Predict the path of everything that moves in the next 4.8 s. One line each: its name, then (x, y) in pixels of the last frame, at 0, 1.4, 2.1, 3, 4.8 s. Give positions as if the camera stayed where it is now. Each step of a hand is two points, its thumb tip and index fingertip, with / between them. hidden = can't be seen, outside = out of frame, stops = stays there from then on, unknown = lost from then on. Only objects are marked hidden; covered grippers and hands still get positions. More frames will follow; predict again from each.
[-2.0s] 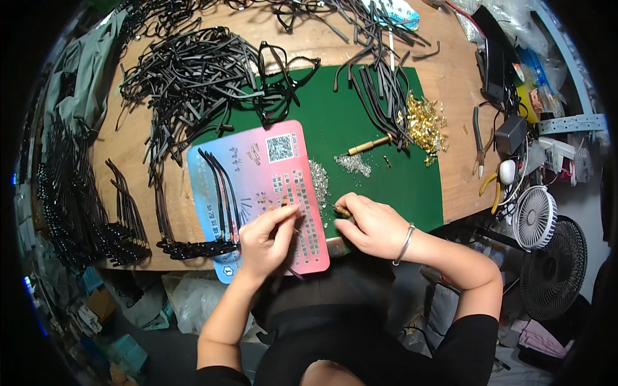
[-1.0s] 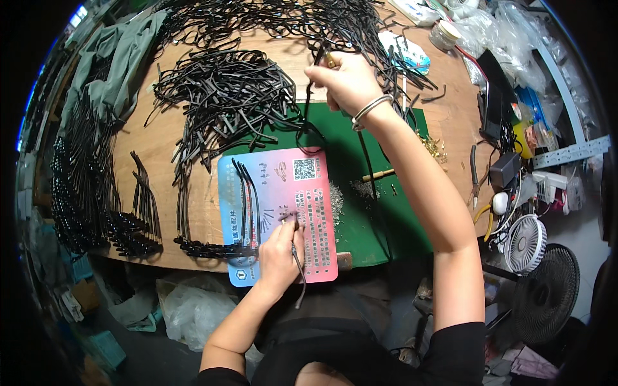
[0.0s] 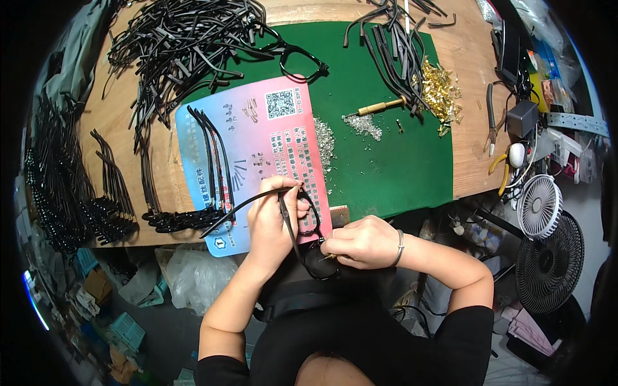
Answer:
small brass screwdriver with blue cap: (331, 255) (372, 203) (369, 202) (337, 187) (366, 180)
black eyeglass frame front: (314, 237) (312, 239) (307, 241) (303, 243) (293, 190)
black eyeglass temple arm: (243, 204) (256, 218) (249, 201) (253, 177) (254, 159)
black eyeglass temple arm: (291, 232) (293, 230) (291, 235) (291, 232) (286, 299)
left hand: (294, 188)/(295, 184) (290, 192)/(295, 186) (299, 190)/(299, 185) (298, 189)/(297, 185) (304, 251)/(309, 241)
right hand: (338, 253)/(330, 251) (368, 217)/(351, 196) (358, 217)/(341, 199) (332, 205)/(315, 190) (357, 191)/(344, 167)

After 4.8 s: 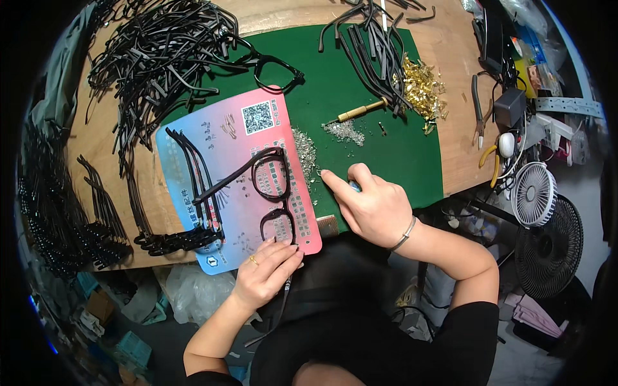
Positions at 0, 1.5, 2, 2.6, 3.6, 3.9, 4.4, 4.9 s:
small brass screwdriver with blue cap: (352, 186) (351, 226) (333, 236) (328, 232) (336, 208) (335, 208) (341, 208) (414, 135)
black eyeglass frame front: (279, 202) (274, 194) (274, 194) (277, 194) (194, 340) (192, 302) (195, 240) (195, 240)
black eyeglass temple arm: (238, 174) (205, 141) (202, 142) (210, 140) (184, 290) (206, 173) stops
black eyeglass temple arm: (282, 311) (277, 296) (278, 298) (280, 296) (161, 292) hidden hidden hidden
dark eyeglass temple arm: hidden hidden hidden hidden hidden hidden (141, 116) (112, 149)
left hand: (296, 261)/(300, 252) (292, 245)/(291, 242) (288, 245)/(291, 245) (295, 246)/(292, 247) (183, 342)/(177, 317) (218, 228)/(205, 218) (152, 124)/(152, 119) (112, 146)/(111, 141)
right hand: (344, 197)/(329, 175) (341, 244)/(322, 232) (330, 250)/(309, 242) (321, 248)/(312, 236) (338, 220)/(329, 201) (337, 220)/(330, 203) (339, 219)/(335, 203) (403, 142)/(405, 137)

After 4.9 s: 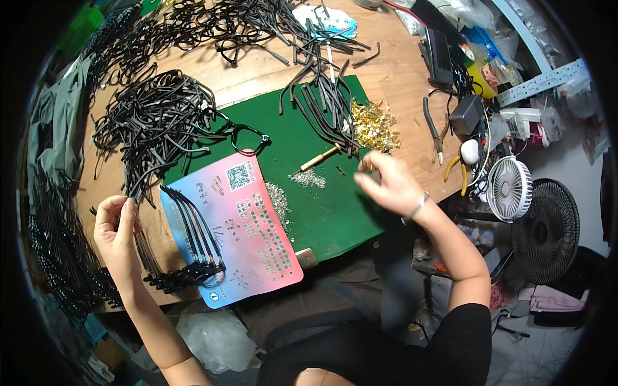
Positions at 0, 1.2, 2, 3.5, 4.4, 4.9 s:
small brass screwdriver with blue cap: (368, 169) (341, 228) (319, 253) (341, 215) (295, 253) (287, 252)
dark eyeglass temple arm: (127, 205) (285, 277) (304, 289) (277, 253) stops
left hand: (127, 202)/(125, 198) (285, 285)/(283, 263) (305, 286)/(311, 269) (276, 256)/(278, 241) stops
right hand: (359, 177)/(361, 173) (322, 249)/(326, 247) (306, 279)/(310, 265) (339, 228)/(321, 206) (300, 258)/(292, 246) (294, 260)/(286, 248)

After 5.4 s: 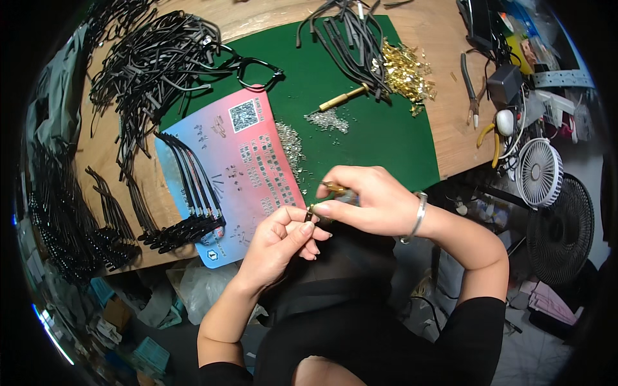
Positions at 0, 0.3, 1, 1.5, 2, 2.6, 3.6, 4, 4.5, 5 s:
small brass screwdriver with blue cap: (339, 191) (326, 192) (361, 180) (389, 89) (360, 190) (343, 202) (377, 162) (373, 165) (316, 206) (306, 203)
dark eyeglass temple arm: (308, 218) (308, 219) (297, 242) (288, 261) (313, 238) (301, 228) (282, 209) stops
dark eyeglass temple arm: hidden hidden (320, 10) (264, 199) (330, 225) (324, 238) (290, 196) (285, 201) (290, 197) (291, 192)
left hand: (307, 222)/(313, 219) (305, 220)/(308, 218) (320, 35)/(307, 33) (269, 202)/(275, 194) (326, 233)/(334, 215) (321, 237)/(333, 223) (286, 204)/(291, 184) (284, 208)/(288, 190) (288, 207)/(290, 189) (288, 204)/(288, 181)
right hand: (322, 208)/(329, 196) (313, 208)/(321, 202) (353, 192)/(356, 182) (390, 91)/(397, 85) (340, 214)/(340, 205) (325, 233)/(326, 216) (366, 179)/(354, 155) (366, 180)/(350, 153) (331, 211)/(314, 196) (316, 211)/(304, 195)

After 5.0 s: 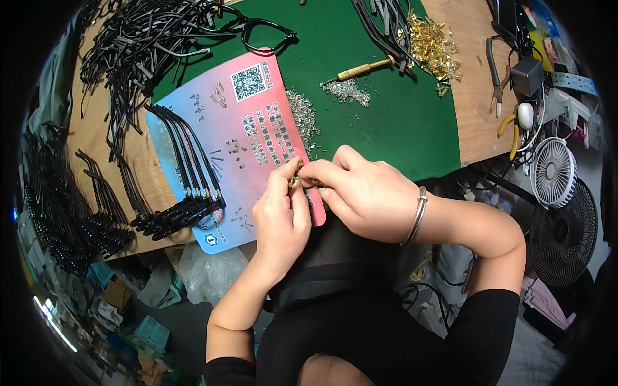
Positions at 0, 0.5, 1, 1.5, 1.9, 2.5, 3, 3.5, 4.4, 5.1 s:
small brass screwdriver with blue cap: (315, 183) (314, 180) (346, 157) (346, 180) (346, 202) (348, 165) (371, 161) (353, 156) hidden hidden
black eyeglass frame front: (246, 24) (246, 24) (246, 24) (247, 26) (309, 197) (312, 214) (311, 215) (302, 226) stops
dark eyeglass temple arm: (291, 186) (291, 183) (266, 174) (276, 239) (282, 227) (277, 229) (277, 231) (298, 237) (276, 245) (287, 236)
dark eyeglass temple arm: (297, 171) (297, 170) (274, 162) (300, 229) (231, 153) (211, 190) (214, 186) (252, 208) (228, 177) (245, 158)
left hand: (294, 184)/(294, 158) (293, 184)/(295, 158) (275, 175)/(284, 156) (289, 224)/(288, 194) (255, 171)/(255, 163) (264, 166)/(267, 163) (267, 169)/(267, 163) (287, 178)/(286, 168) (283, 174)/(286, 167) (288, 171)/(289, 164)
right hand: (326, 193)/(312, 175) (317, 190)/(305, 172) (348, 172)/(344, 149) (270, 24)/(269, 17) (341, 204)/(341, 192) (330, 193)/(322, 148) (367, 183)/(359, 150) (347, 177)/(328, 148) (327, 195)/(302, 176) (326, 182)/(317, 165)

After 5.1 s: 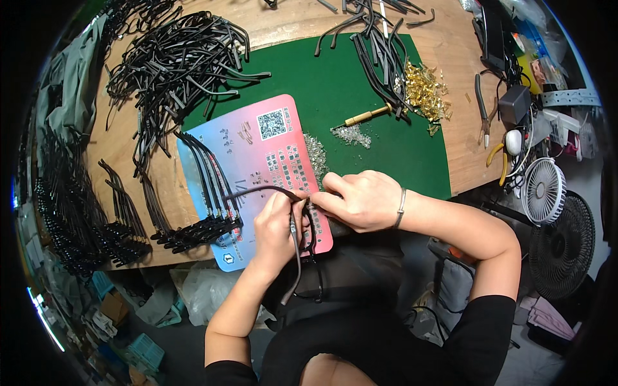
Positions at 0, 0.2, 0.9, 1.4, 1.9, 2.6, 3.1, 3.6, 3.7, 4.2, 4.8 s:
small brass screwdriver with blue cap: hidden (335, 193) (372, 188) (369, 189) (357, 206) (341, 230) (336, 229) (344, 218) (346, 215) (354, 203) (352, 205)
black eyeglass frame front: (311, 251) (312, 250) (291, 208) (286, 196) (281, 194) (286, 194) (288, 194) (294, 192) (292, 191) (195, 361) (224, 241)
dark eyeglass temple arm: (297, 258) (300, 257) (284, 264) (310, 283) (281, 292) (279, 288) (286, 289) (289, 282) (287, 282) (150, 307) hidden
dark eyeglass temple arm: (264, 188) (261, 204) (242, 166) (237, 165) (214, 153) (219, 149) (227, 149) (253, 146) (247, 143) (220, 301) (239, 177)
left hand: (301, 201)/(302, 196) (300, 201)/(301, 194) (292, 242)/(290, 233) (307, 248)/(306, 243) (305, 242)/(301, 239) (301, 242)/(299, 241) (302, 239)/(301, 240) (305, 240)/(304, 239) (307, 240)/(304, 240) (171, 361)/(172, 326) (229, 247)/(205, 216)
right hand: (333, 211)/(325, 197) (335, 214)/(329, 196) (360, 204)/(348, 185) (362, 202)/(347, 181) (348, 234)/(328, 219) (330, 249)/(318, 238) (333, 245)/(323, 232) (331, 242)/(326, 229) (331, 243)/(326, 228) (353, 218)/(345, 200) (355, 215)/(346, 199)

